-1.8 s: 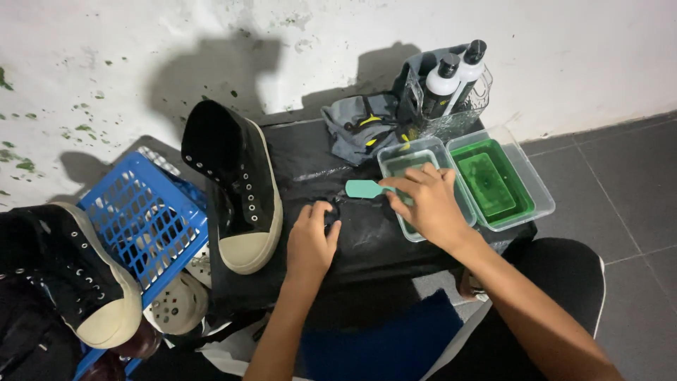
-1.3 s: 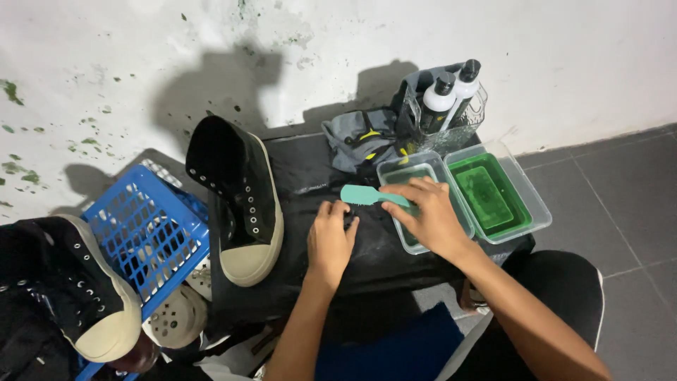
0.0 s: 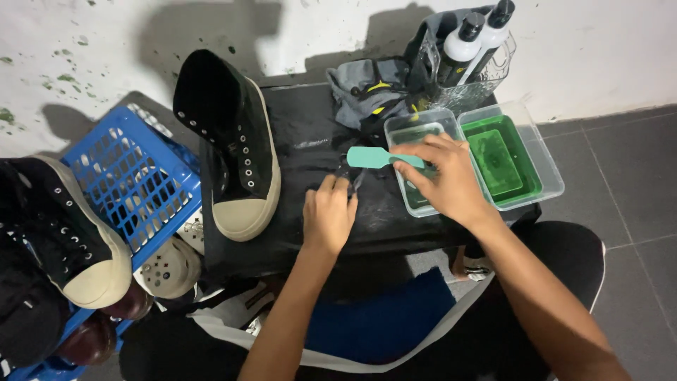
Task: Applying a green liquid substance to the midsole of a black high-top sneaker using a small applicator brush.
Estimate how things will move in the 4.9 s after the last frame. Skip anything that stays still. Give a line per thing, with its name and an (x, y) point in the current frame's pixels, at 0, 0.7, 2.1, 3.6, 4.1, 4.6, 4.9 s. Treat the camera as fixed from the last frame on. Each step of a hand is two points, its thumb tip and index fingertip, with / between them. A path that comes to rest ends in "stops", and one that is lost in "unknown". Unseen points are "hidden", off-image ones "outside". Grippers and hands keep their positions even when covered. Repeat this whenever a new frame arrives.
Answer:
mint green scrub brush: (382, 158) (373, 182) (352, 192) (356, 182) (369, 172) (363, 174) (362, 175)
black shoelace: (348, 181) (338, 190) (357, 169) (356, 164) stops
left hand: (353, 197)/(344, 186) (305, 203)/(310, 208) (332, 212)/(322, 212) (327, 200)/(323, 197) (329, 223)/(319, 211) (320, 210)/(315, 222) (321, 210)/(319, 219)
right hand: (395, 166)/(391, 155) (385, 188)/(381, 181) (366, 197)/(358, 191) (371, 179)/(375, 188) (386, 182)/(385, 185) (379, 180)/(385, 189) (378, 181)/(374, 184)

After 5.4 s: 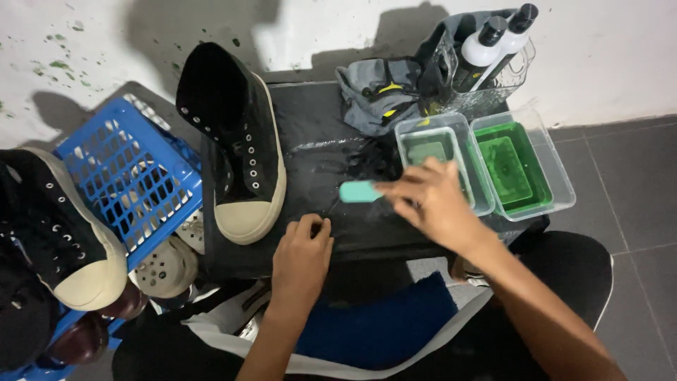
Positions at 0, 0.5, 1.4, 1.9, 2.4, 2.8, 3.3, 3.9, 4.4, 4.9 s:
mint green scrub brush: (368, 192) (354, 204) (361, 195) (373, 180) (365, 191) (371, 180) (359, 201) (454, 149) (389, 181) (344, 215)
left hand: (329, 239)/(328, 225) (323, 228)/(330, 222) (322, 223)/(325, 217) (318, 222)/(320, 223) (318, 223)/(320, 222) (318, 224)/(320, 223) (318, 224)/(320, 224) (320, 220)/(319, 223) (320, 224)/(320, 225) (320, 225)/(311, 227)
right hand: (386, 196)/(377, 194) (379, 207)/(366, 204) (377, 208)/(376, 209) (389, 193)/(385, 190) (381, 209)/(384, 211) (386, 199)/(389, 198) (376, 212)/(369, 209) (470, 157)/(463, 151) (408, 199)/(399, 195) (363, 226)/(354, 220)

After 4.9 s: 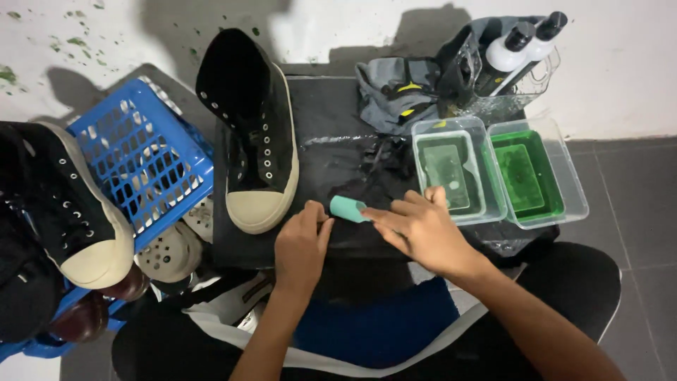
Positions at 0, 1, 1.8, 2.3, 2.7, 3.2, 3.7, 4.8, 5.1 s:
mint green scrub brush: (357, 212) (380, 187) (367, 202) (380, 189) (376, 189) (381, 180) (380, 188) (374, 194) (388, 182)
left hand: (330, 220)/(321, 221) (329, 222)/(322, 224) (330, 221)/(323, 222) (333, 211)/(328, 214) (333, 209)/(325, 207) (331, 228)/(330, 221) (329, 226)/(333, 225) (329, 237)/(331, 232) (320, 239)/(324, 233)
right hand: (375, 223)/(366, 217) (394, 202)/(389, 197) (381, 217)/(381, 222) (393, 200)/(389, 197) (390, 200)/(385, 194) (394, 193)/(399, 198) (394, 201)/(387, 195) (392, 206)/(381, 198) (405, 192)/(394, 185)

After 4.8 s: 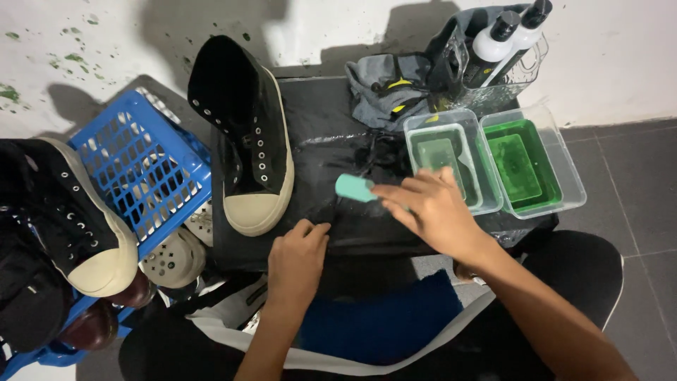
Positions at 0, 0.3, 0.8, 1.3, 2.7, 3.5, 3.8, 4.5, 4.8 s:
mint green scrub brush: (365, 190) (379, 178) (376, 185) (371, 194) (371, 194) (371, 201) (378, 201) (382, 186) (382, 190)
left hand: (326, 236)/(327, 230) (317, 238)/(321, 232) (319, 234)/(326, 225) (317, 234)/(331, 219) (320, 234)/(332, 224) (323, 236)/(335, 222) (338, 228)/(338, 220) (338, 217)/(333, 221) (338, 216)/(333, 221)
right hand: (384, 201)/(373, 194) (395, 187)/(385, 181) (389, 199)/(390, 195) (385, 205)/(382, 198) (384, 208)/(385, 205) (383, 209)/(381, 207) (396, 204)/(382, 198) (388, 196)/(391, 192) (398, 194)/(389, 184)

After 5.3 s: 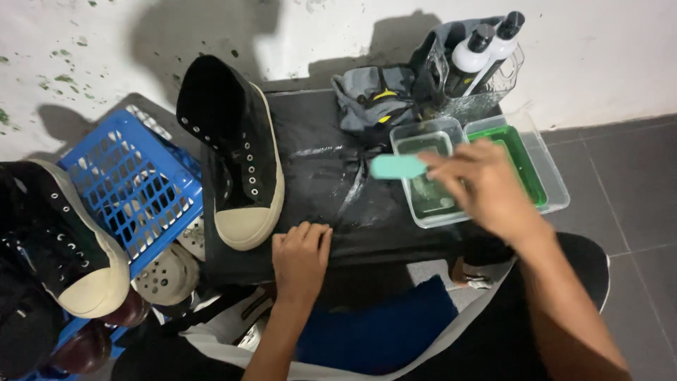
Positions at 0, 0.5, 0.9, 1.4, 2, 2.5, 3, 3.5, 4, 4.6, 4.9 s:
mint green scrub brush: (409, 166) (452, 160) (368, 210) (375, 195) (368, 204) (360, 215) (361, 208) (364, 204) (363, 212) (369, 203) (362, 211)
left hand: (331, 230)/(326, 234) (331, 232)/(328, 229) (332, 234)/(327, 235) (332, 234)/(326, 235) (332, 234)/(328, 232) (330, 248)/(330, 227) (325, 250)/(327, 233) (322, 254)/(328, 232) (328, 249)/(328, 231) (330, 243)/(327, 236) (329, 236)/(327, 235)
right hand: (428, 179)/(429, 187) (468, 165)/(462, 150) (387, 208)/(374, 205) (389, 198)/(394, 197) (382, 207)/(384, 209) (378, 219)/(361, 205) (380, 220)/(366, 200) (385, 208)/(366, 198) (382, 213)/(363, 205) (385, 208)/(376, 203) (379, 212)/(370, 210)

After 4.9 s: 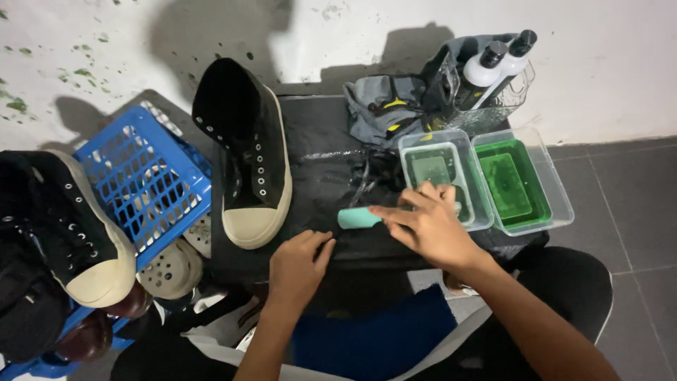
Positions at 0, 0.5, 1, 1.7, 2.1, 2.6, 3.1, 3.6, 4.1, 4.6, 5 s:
mint green scrub brush: (367, 217) (371, 209) (378, 205) (359, 227) (393, 193) (376, 202) (389, 204) (384, 206) (369, 205) (367, 214) (362, 218)
left hand: (334, 240)/(332, 238) (331, 238)/(329, 243) (332, 242)/(331, 244) (332, 243)/(333, 235) (336, 235)/(331, 236) (329, 238)/(323, 245) (338, 235)/(335, 230) (337, 223)/(331, 216) (337, 227)/(332, 230) (332, 234)/(330, 236) (331, 235)/(327, 238)
right hand: (384, 219)/(375, 216) (386, 218)/(379, 215) (391, 214)/(385, 207) (374, 235)/(369, 228) (410, 209)/(399, 193) (387, 211)/(385, 207) (404, 210)/(394, 206) (400, 210)/(391, 205) (382, 215)/(376, 207) (381, 223)/(373, 215) (373, 228)/(367, 221)

